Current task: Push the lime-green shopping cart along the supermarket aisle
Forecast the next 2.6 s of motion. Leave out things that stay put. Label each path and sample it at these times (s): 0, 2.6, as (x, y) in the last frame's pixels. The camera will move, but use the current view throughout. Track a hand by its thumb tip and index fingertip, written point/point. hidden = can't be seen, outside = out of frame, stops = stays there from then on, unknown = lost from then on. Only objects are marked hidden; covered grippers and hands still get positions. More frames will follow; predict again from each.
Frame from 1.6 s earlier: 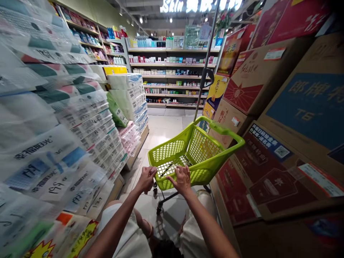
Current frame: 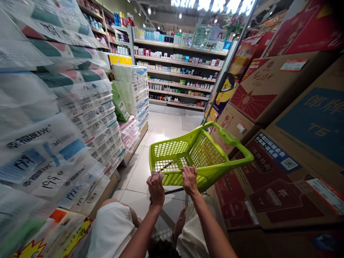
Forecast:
right hand: (184, 173)/(179, 170) (172, 189)/(171, 195)

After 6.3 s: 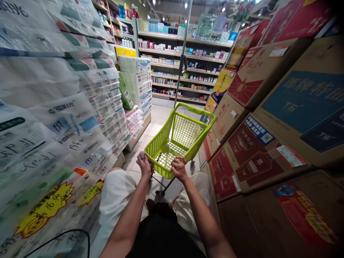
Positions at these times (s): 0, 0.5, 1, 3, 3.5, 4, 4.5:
small pinkish-gray cloth: (142, 156) (149, 161) (147, 160) hidden (153, 176) (149, 170) (147, 159)
left hand: (144, 154)/(143, 154) (150, 164)/(151, 159) (150, 164)/(152, 158) unknown
right hand: (172, 166)/(172, 170) (171, 166)/(171, 170) (168, 166)/(168, 169) (170, 166)/(164, 169) stops

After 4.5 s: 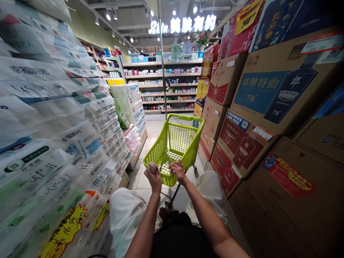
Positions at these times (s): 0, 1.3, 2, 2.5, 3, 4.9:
small pinkish-gray cloth: (153, 168) (149, 168) (154, 160) (154, 162) (155, 168) hidden
left hand: (155, 172)/(152, 169) (151, 170)/(148, 167) (154, 162)/(155, 158) (154, 165)/(155, 160) (154, 170)/(154, 166) unknown
right hand: (174, 170)/(171, 176) (162, 174)/(163, 172) (170, 174)/(170, 171) (171, 175)/(170, 173) (173, 176)/(172, 174) (182, 174)/(179, 170)

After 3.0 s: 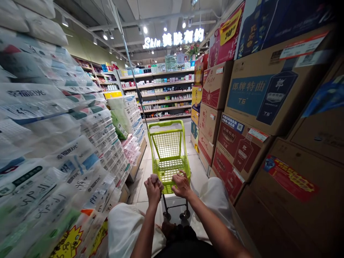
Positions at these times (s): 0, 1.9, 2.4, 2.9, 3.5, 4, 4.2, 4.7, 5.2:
lime-green shopping cart: (169, 159) (167, 157) (163, 156) (161, 157) stops
small pinkish-gray cloth: (155, 179) hidden (164, 171) (162, 171) (161, 171) (167, 171) (171, 173) (167, 167) (153, 162)
right hand: (174, 186)/(172, 184) (183, 183)/(180, 179) (178, 186)/(174, 183) (181, 186)/(176, 184) (184, 185)/(179, 183) (187, 182)/(181, 179) (186, 184)/(180, 180) (192, 179)/(187, 177) (189, 180)/(182, 171)

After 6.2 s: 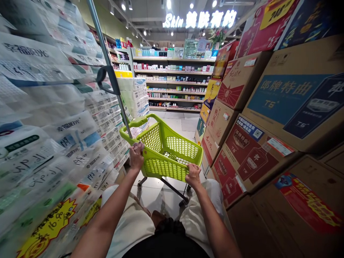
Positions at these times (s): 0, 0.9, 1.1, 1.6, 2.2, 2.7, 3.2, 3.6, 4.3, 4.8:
small pinkish-gray cloth: (139, 147) (134, 148) (134, 148) (134, 148) (152, 156) (170, 165) (186, 175) (186, 178) (176, 180) (175, 180)
left hand: (139, 151)/(140, 143) (135, 151)/(131, 145) (137, 152)/(136, 146) (139, 153)/(139, 146) (152, 161)/(152, 154) (170, 171)/(173, 162) (184, 184)/(191, 175) (185, 183)/(189, 181) (177, 181)/(180, 177) (177, 180)/(178, 176)
right hand: (189, 177)/(185, 168) (188, 177)/(185, 168) (188, 177)/(185, 168) (188, 177)/(185, 168) (189, 178)/(185, 168) (199, 179)/(193, 166) (198, 180)/(193, 165) (195, 181)/(191, 166) stops

